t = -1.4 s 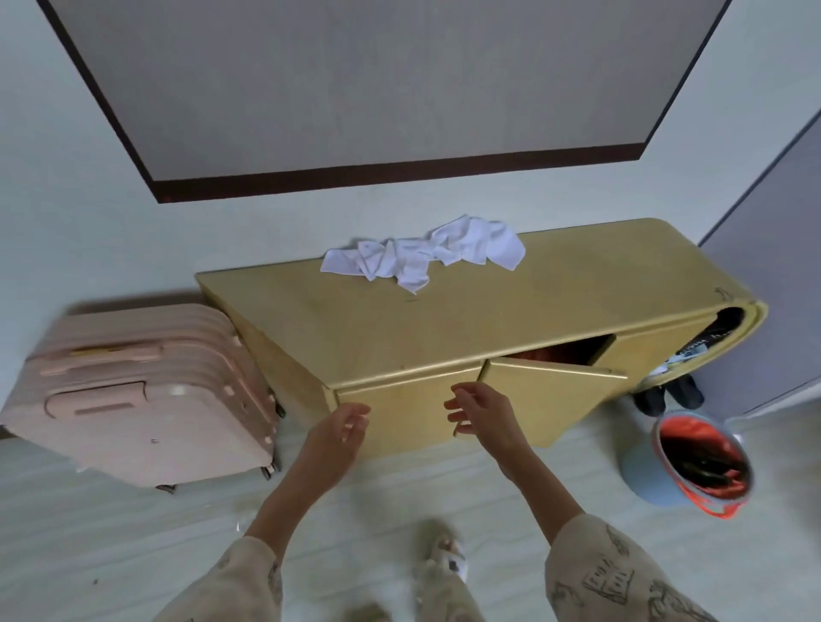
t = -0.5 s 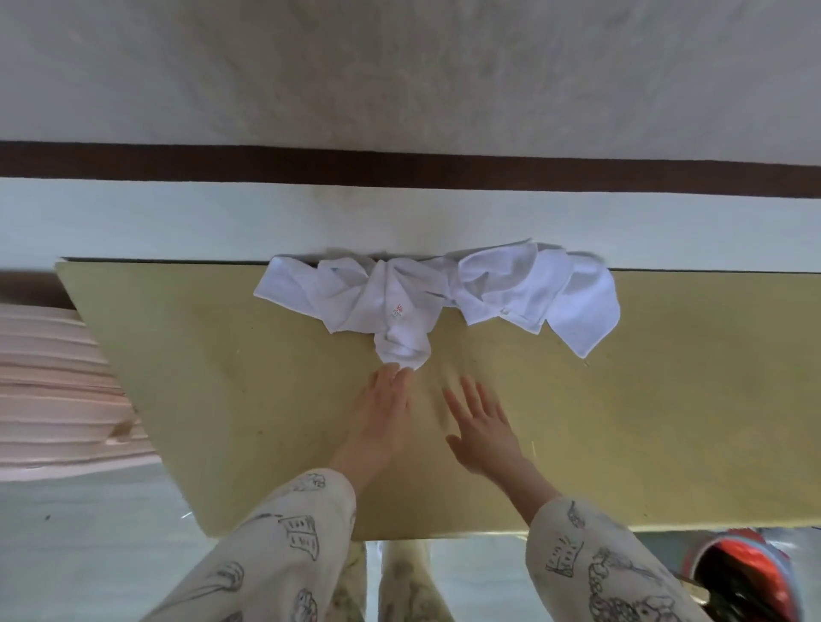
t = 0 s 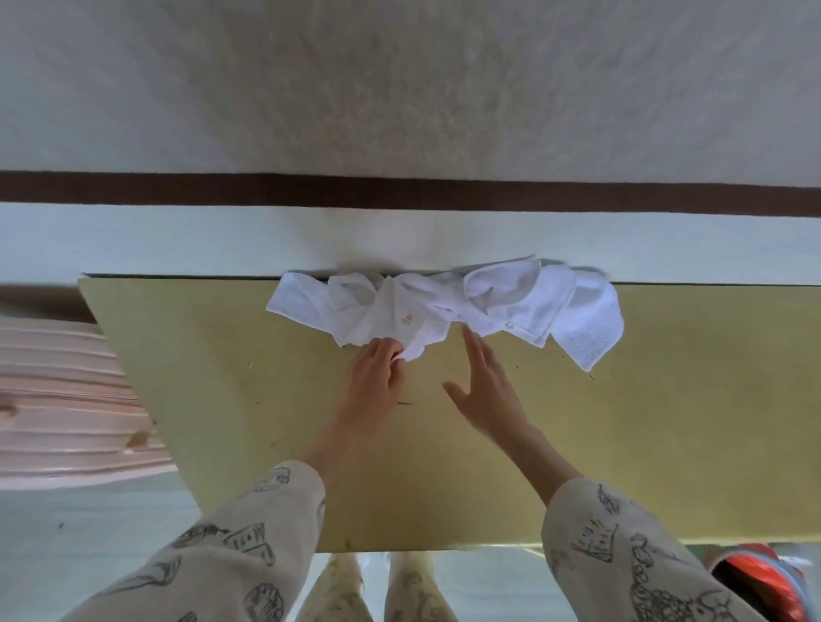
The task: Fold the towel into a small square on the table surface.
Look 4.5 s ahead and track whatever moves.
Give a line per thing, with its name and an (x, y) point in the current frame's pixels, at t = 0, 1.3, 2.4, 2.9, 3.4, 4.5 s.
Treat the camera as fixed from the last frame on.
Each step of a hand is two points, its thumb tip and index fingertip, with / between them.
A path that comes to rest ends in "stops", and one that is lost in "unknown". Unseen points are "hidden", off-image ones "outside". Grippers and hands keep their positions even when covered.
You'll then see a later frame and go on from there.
small white towel: (405, 315) (349, 352) (401, 437) stops
left hand: (395, 359)/(395, 361) (219, 309)/(257, 297) (327, 406)/(325, 407) (323, 406)/(321, 407) (316, 406)/(310, 408) (318, 412)/(313, 402)
right hand: (444, 379)/(466, 320) (454, 309)/(446, 303) (467, 391)/(467, 388) (464, 384)/(472, 382) (462, 376)/(476, 379) (413, 426)/(425, 386)

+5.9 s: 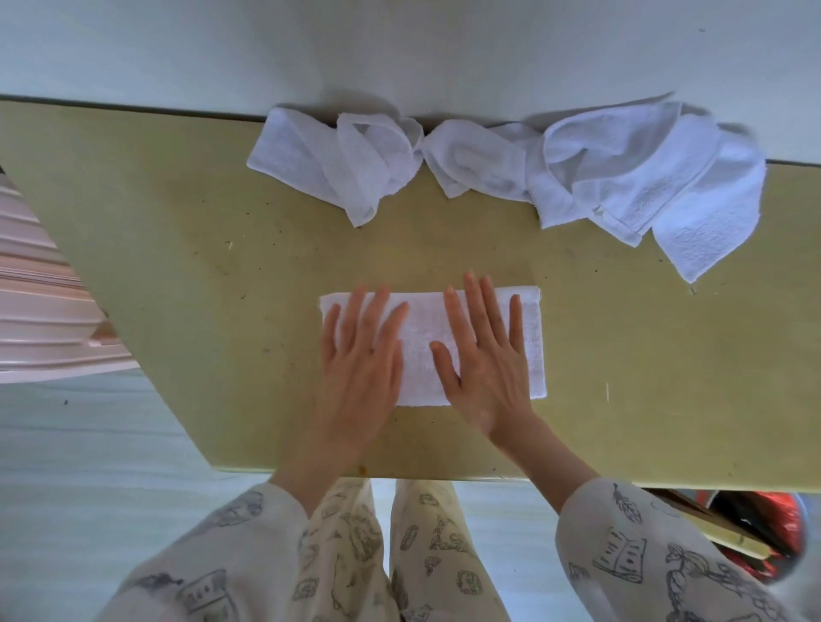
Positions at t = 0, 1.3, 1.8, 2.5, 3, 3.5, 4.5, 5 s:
small white towel: (431, 346) (436, 347) (470, 342) (483, 335) (488, 339) (487, 339) (486, 341) (477, 342)
left hand: (392, 340)/(396, 305) (335, 317)/(323, 327) (443, 296)/(438, 310) (513, 316)/(517, 310) (465, 339)/(471, 325) (463, 349)/(475, 313) (472, 379)/(472, 314) (471, 371)/(465, 307)
right hand: (437, 331)/(452, 283) (419, 354)/(428, 305) (498, 331)/(489, 305) (538, 337)/(521, 349) (539, 337)/(535, 343) (544, 329)/(539, 342) (533, 374)/(541, 355) (493, 334)/(512, 293)

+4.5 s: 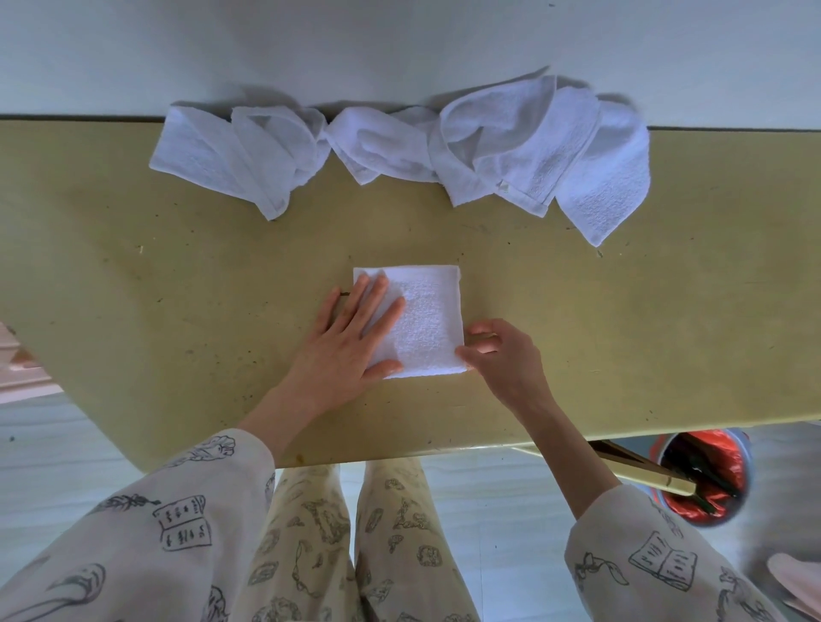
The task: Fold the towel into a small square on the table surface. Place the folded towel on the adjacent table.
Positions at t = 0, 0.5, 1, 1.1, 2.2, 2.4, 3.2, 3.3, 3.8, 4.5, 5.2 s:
small white towel: (410, 321) (403, 322) (406, 331) (403, 343) outside outside hidden hidden hidden hidden outside
left hand: (399, 358)/(395, 296) (400, 351)/(389, 290) (395, 346)/(385, 301) (385, 355)/(382, 311) outside outside unknown
right hand: (457, 347)/(464, 328) (418, 313)/(434, 272) (464, 308)/(475, 296) (446, 314)/(461, 312) (116, 589)/(136, 573) outside unknown

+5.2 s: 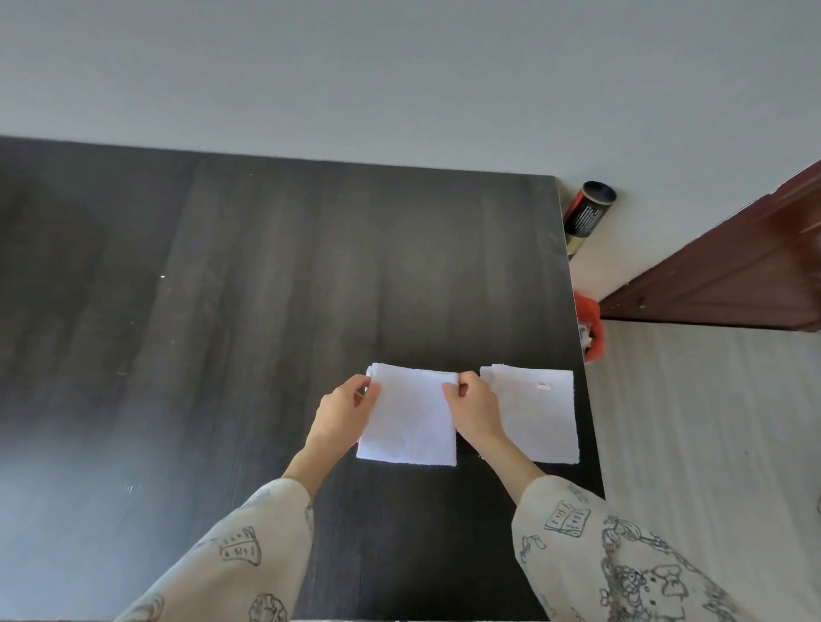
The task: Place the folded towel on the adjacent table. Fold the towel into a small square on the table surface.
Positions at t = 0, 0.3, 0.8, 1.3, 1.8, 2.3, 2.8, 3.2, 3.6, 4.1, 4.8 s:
small white towel: (409, 414) (407, 419) (459, 497) hidden hidden hidden hidden hidden hidden hidden hidden
left hand: (375, 382)/(376, 387) (372, 383)/(361, 371) (658, 534)/(658, 513) outside outside outside outside outside outside unknown
right hand: (450, 377)/(451, 387) (461, 373)/(467, 367) (758, 615)/(733, 590) outside unknown

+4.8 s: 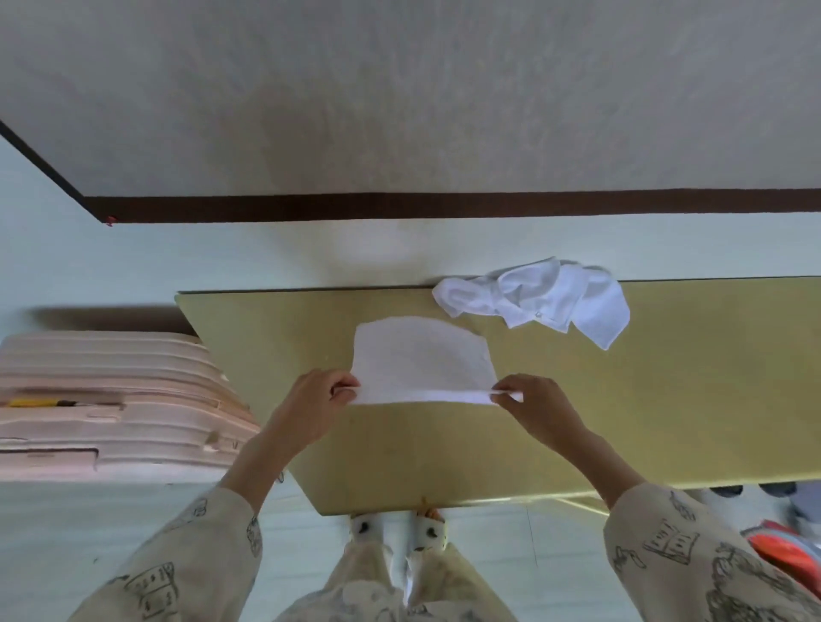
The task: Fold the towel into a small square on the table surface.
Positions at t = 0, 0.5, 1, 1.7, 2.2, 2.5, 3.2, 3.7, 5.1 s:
small white towel: (423, 364) (429, 416) (431, 417) (431, 415) (429, 417) (430, 418) (431, 417) (446, 412) (472, 417)
left hand: (352, 385)/(358, 379) (368, 387)/(369, 387) (371, 379)/(369, 382) (360, 369)/(350, 372) (410, 412)/(407, 387) (352, 401)/(337, 380) (370, 389)/(355, 394) (413, 374)/(407, 381) (469, 445)/(467, 416)
right hand: (493, 393)/(490, 394) (487, 396)/(499, 418) (494, 387)/(495, 404) (497, 374)/(508, 387) (443, 415)/(453, 388) (442, 420)/(455, 388) (441, 420)/(453, 389) (468, 405)/(472, 382) (504, 410)/(501, 417)

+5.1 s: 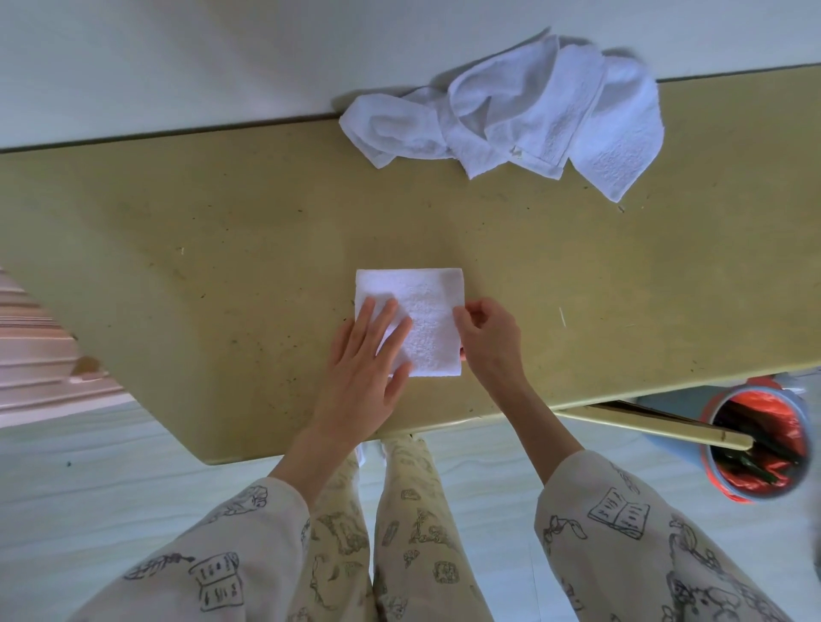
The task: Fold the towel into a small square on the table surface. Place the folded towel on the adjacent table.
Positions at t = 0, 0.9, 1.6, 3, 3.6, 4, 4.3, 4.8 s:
small white towel: (409, 322) (411, 322) (410, 323) (408, 323) (361, 351) (289, 413) outside hidden
left hand: (406, 359)/(405, 319) (366, 374)/(365, 311) (366, 361)/(343, 306) (313, 348)/(301, 312) (218, 398)/(218, 364) (123, 596)/(116, 547) outside outside
right hand: (458, 306)/(454, 316) (421, 316)/(428, 279) (420, 314)/(429, 275) (433, 291)/(468, 295) (375, 309)/(397, 309) (265, 391)/(271, 382) outside unknown

